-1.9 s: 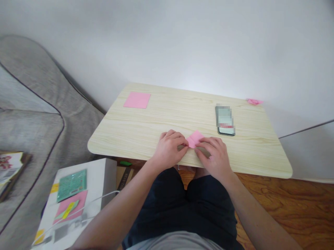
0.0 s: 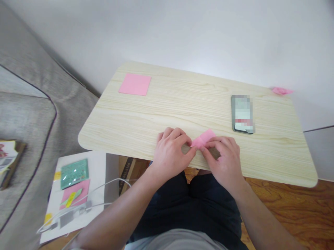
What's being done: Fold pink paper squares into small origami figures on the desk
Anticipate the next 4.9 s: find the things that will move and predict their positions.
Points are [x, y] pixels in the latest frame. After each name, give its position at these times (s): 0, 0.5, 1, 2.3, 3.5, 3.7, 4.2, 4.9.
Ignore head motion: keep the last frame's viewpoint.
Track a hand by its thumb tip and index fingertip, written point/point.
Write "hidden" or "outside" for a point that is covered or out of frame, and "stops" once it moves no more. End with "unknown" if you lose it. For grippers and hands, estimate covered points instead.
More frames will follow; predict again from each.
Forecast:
folded pink paper: [202, 139] [204, 139] [204, 139] [204, 139] [204, 141] [205, 141] [205, 141] [207, 145]
left hand: [195, 147]/[191, 147] [198, 146]/[194, 146] [196, 142]/[191, 144] [196, 142]/[191, 143] [192, 150]/[194, 149] [195, 151]/[196, 151] [193, 150]/[195, 149] [198, 157]/[203, 153]
right hand: [203, 148]/[205, 148] [203, 147]/[206, 145] [204, 148]/[206, 143] [205, 145]/[207, 145] [205, 155]/[202, 152] [204, 154]/[203, 152] [205, 152]/[205, 150] [210, 161]/[207, 159]

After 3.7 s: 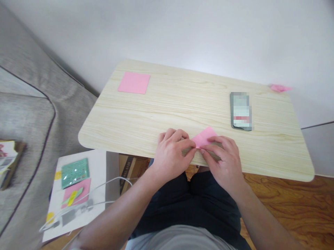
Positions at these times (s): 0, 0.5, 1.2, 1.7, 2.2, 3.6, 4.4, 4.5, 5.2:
folded pink paper: [204, 138] [205, 138] [207, 142] [207, 140] [204, 143] [205, 148] [201, 143] [200, 142] [200, 140]
left hand: [194, 148]/[195, 148] [193, 147]/[195, 146] [198, 154]/[203, 150] [199, 149]/[203, 144] [186, 144]/[196, 146] [190, 147]/[193, 149] [197, 154]/[202, 151] [203, 155]/[202, 152] [200, 148]/[198, 149]
right hand: [204, 151]/[202, 149] [204, 149]/[204, 147] [209, 157]/[207, 155] [214, 149]/[215, 143] [205, 157]/[202, 155] [221, 154]/[214, 143] [212, 155]/[208, 152] [210, 155]/[208, 153] [210, 153]/[211, 151]

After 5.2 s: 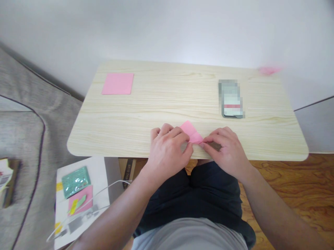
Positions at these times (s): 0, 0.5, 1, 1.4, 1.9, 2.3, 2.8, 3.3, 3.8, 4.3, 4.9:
folded pink paper: [190, 133] [193, 135] [192, 136] [191, 138] [190, 140] [190, 140] [192, 139] [193, 139] stops
left hand: [190, 142]/[189, 143] [189, 138]/[193, 138] [189, 140]/[187, 127] [182, 138]/[186, 130] [180, 141]/[186, 131] [179, 140]/[184, 133] [181, 136]/[187, 134] [183, 144]/[188, 145] [183, 143]/[189, 144] [184, 148]/[187, 146] [186, 147]/[185, 148]
right hand: [202, 145]/[203, 144] [204, 146]/[203, 144] [203, 146]/[206, 137] [205, 145]/[203, 136] [204, 146]/[202, 134] [205, 145]/[203, 132] [203, 138]/[201, 137] [204, 145]/[199, 144] [207, 146]/[201, 143] [205, 149]/[201, 148] [204, 148]/[203, 146]

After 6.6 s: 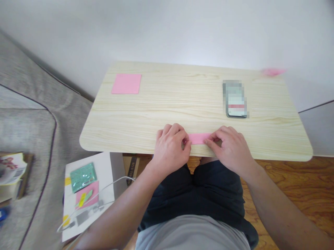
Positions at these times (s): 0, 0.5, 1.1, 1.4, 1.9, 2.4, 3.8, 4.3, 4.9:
left hand: [189, 141]/[188, 143] [188, 142]/[186, 143] [186, 142]/[190, 142] [185, 142]/[189, 139] [185, 146]/[190, 142] [188, 149]/[191, 147] [197, 143]/[196, 145] [196, 143]/[197, 142] [191, 147]/[194, 146]
right hand: [206, 140]/[212, 143] [206, 140]/[213, 143] [211, 141]/[214, 139] [213, 142]/[214, 140] [194, 157]/[195, 144] [204, 157]/[202, 146] [210, 144]/[213, 147] [210, 145]/[214, 141] [212, 149]/[211, 147]

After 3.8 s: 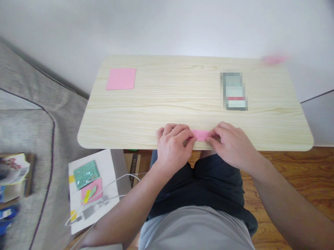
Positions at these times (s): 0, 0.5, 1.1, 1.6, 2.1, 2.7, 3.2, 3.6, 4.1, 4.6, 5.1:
folded pink paper: [200, 135] [201, 136] [199, 136] [195, 137] [196, 138] [199, 144] [199, 146] [211, 140] [203, 140] [203, 131] [201, 133]
left hand: [195, 137]/[194, 139] [194, 137]/[195, 136] [188, 141]/[192, 140] [186, 153]/[193, 144] [185, 154]/[192, 146] [194, 150]/[195, 150] [191, 154]/[197, 155] [200, 149]/[199, 147] [197, 136]/[194, 123] [190, 130]/[188, 119] [183, 140]/[190, 135]
right hand: [209, 137]/[211, 140] [209, 138]/[213, 134] [210, 142]/[209, 140] [200, 155]/[197, 142] [202, 157]/[199, 143] [205, 151]/[205, 150] [208, 154]/[204, 154] [222, 145]/[226, 130] [205, 139]/[204, 139] [210, 128]/[209, 119] [208, 130]/[208, 128]

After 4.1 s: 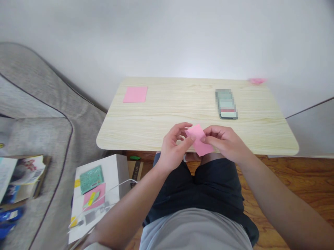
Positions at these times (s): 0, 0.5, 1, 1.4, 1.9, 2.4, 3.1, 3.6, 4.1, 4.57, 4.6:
folded pink paper: [199, 140] [199, 134] [198, 136] [196, 139] [189, 137] stops
left hand: [195, 137]/[192, 127] [190, 133]/[188, 124] [184, 141]/[190, 138] [183, 144]/[190, 145] [196, 148]/[196, 150] [194, 148]/[193, 149] [193, 144]/[190, 148] stops
right hand: [201, 138]/[200, 139] [205, 131]/[205, 125] [204, 133]/[205, 132] [201, 131]/[200, 130] [201, 152]/[199, 149] [201, 148]/[201, 148] [199, 144]/[202, 146] [199, 144]/[203, 146] [199, 144]/[203, 146] [202, 145]/[202, 143] [202, 145]/[203, 143]

